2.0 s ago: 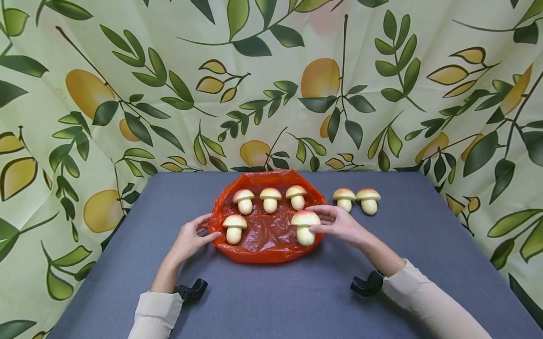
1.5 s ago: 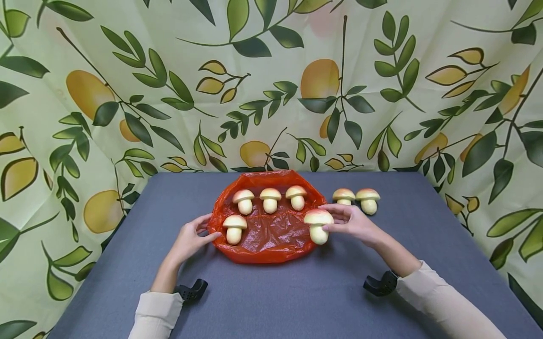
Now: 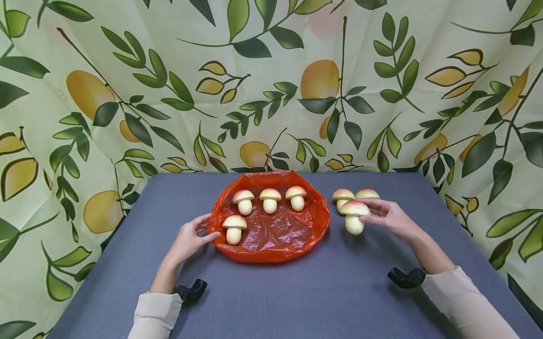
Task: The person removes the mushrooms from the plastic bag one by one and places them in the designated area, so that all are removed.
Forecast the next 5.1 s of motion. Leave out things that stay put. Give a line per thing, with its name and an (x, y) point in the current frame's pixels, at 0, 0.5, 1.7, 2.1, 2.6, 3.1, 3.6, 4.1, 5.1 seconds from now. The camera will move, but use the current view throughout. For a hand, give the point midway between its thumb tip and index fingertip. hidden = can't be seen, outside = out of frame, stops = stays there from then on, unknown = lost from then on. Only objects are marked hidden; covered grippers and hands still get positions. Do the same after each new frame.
cream mushroom with reddish cap: (355, 217) (366, 213) (386, 208) (390, 207) (393, 207) (395, 208) (392, 206) (391, 204) (390, 201)
right hand: (362, 210) (373, 207) (394, 204) (397, 203) (402, 203) (403, 203) (398, 201) stops

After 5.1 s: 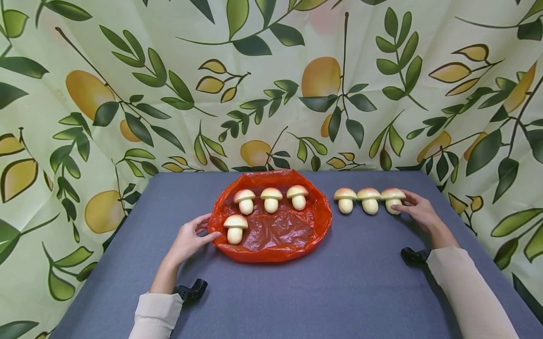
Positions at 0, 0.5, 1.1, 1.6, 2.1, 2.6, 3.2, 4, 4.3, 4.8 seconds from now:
right hand: (400, 198) (404, 198) (411, 195) (393, 199) (371, 205) (349, 217) (327, 227) (298, 231) (288, 234) (270, 234)

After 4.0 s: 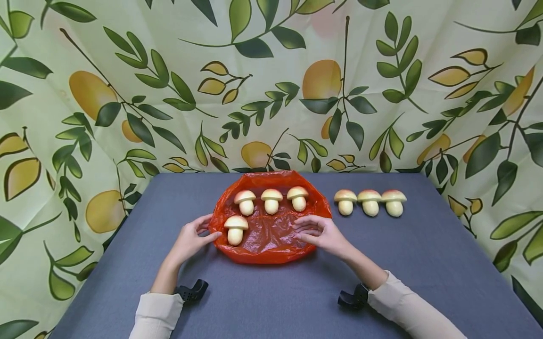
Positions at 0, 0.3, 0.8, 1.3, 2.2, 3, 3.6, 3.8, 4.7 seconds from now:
cream mushroom with reddish cap: (236, 229) (236, 229) (236, 229) (236, 229) (236, 229) (235, 229) (237, 228) (240, 227) (257, 227)
right hand: (299, 232) (288, 235) (270, 235) (256, 233) (244, 226) (241, 227) (243, 225) (246, 224) (265, 224)

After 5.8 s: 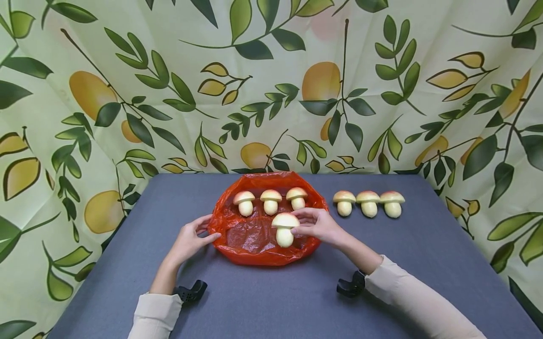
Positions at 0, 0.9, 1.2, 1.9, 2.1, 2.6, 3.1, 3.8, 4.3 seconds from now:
cream mushroom with reddish cap: (285, 229) (308, 227) (315, 225) (330, 224) (333, 221) (344, 220) (347, 223) stops
right hand: (294, 225) (317, 222) (325, 220) (339, 219) (344, 217) (353, 216) (357, 219) stops

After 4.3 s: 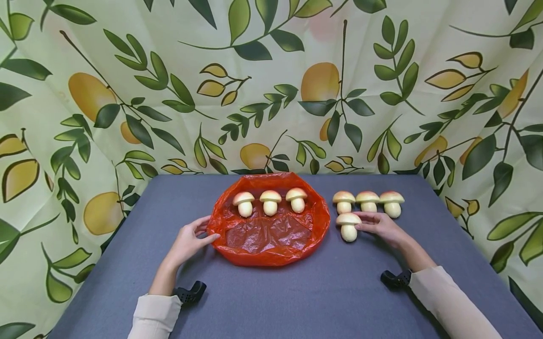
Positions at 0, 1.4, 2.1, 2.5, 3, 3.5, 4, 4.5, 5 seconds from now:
right hand: (356, 221) (368, 215) (350, 218) (338, 221) (317, 223) (303, 222) (293, 223) (284, 220) (279, 217)

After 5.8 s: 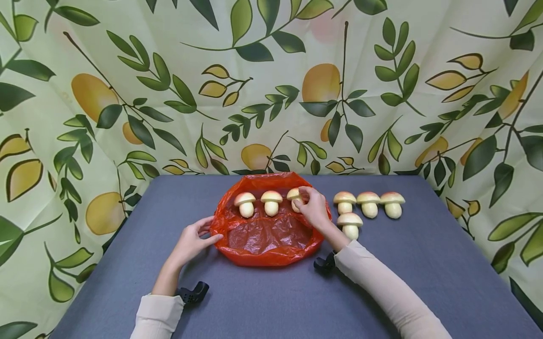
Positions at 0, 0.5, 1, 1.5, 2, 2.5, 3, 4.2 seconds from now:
cream mushroom with reddish cap: (296, 200) (294, 198) (290, 209) (289, 213) (289, 212) (289, 212) (289, 213) (296, 216)
right hand: (299, 195) (295, 199) (291, 208) (289, 208) (291, 212) (291, 212) (291, 214) (300, 217)

